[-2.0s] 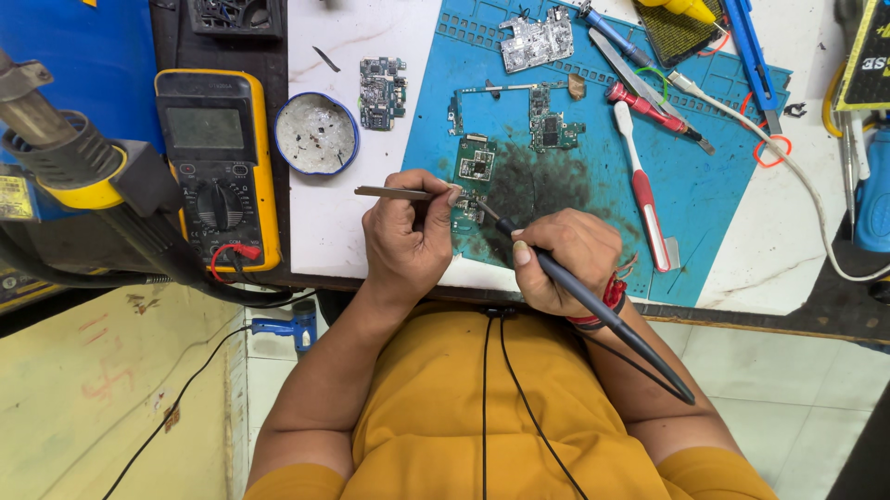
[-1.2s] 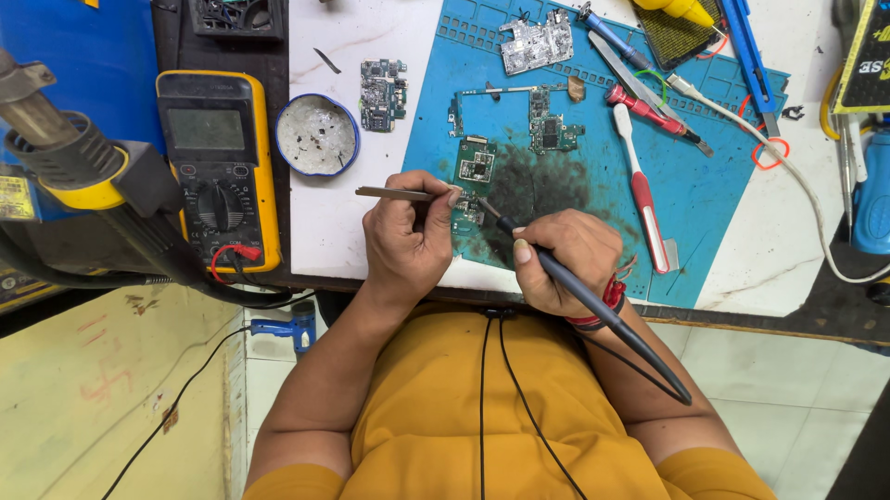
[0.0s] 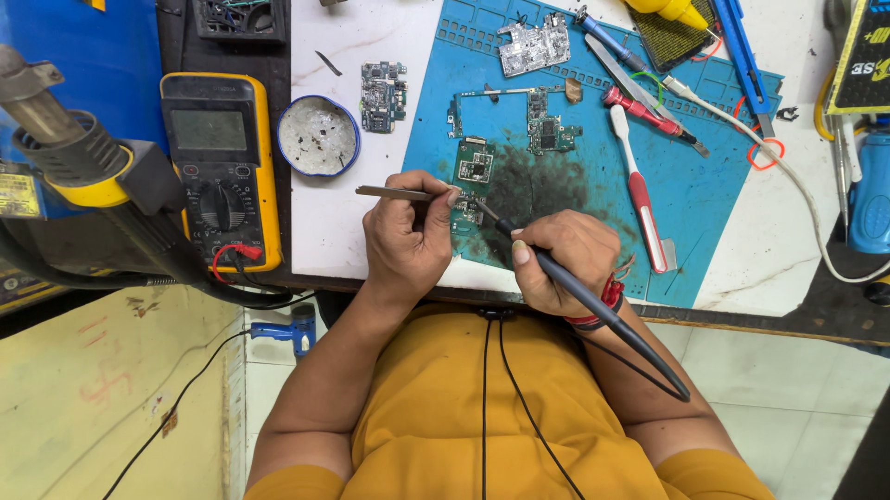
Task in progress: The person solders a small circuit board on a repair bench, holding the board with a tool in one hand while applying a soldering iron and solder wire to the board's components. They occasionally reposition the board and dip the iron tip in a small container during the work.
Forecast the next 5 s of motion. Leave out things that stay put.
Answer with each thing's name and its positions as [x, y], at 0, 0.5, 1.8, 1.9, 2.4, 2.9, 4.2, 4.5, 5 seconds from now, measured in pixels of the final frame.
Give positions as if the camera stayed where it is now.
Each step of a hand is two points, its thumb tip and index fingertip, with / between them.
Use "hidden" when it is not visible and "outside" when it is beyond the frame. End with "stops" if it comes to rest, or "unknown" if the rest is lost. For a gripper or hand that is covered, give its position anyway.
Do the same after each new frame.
metal tweezers: [409, 194] [410, 193] [381, 198] [366, 200] [360, 200] [388, 190] [417, 192] stops
soldering iron with dark blue handle: [559, 274] [560, 274] [535, 219] [507, 227] [501, 225] [524, 215] [575, 249] stops
small green circuit board: [473, 185] [473, 185] [473, 185] [473, 185] [471, 207] [488, 200] stops
left hand: [454, 191]/[438, 185] [454, 190]/[438, 184] [424, 190]/[405, 178] [405, 189]/[384, 180] [392, 191]/[373, 182] [429, 185]/[413, 178] [461, 189]/[450, 187] stops
right hand: [517, 237]/[527, 237] [519, 237]/[529, 238] [517, 214]/[507, 196] [506, 222]/[484, 197] [491, 225]/[479, 194] [483, 213]/[510, 179] [531, 220]/[534, 223] stops

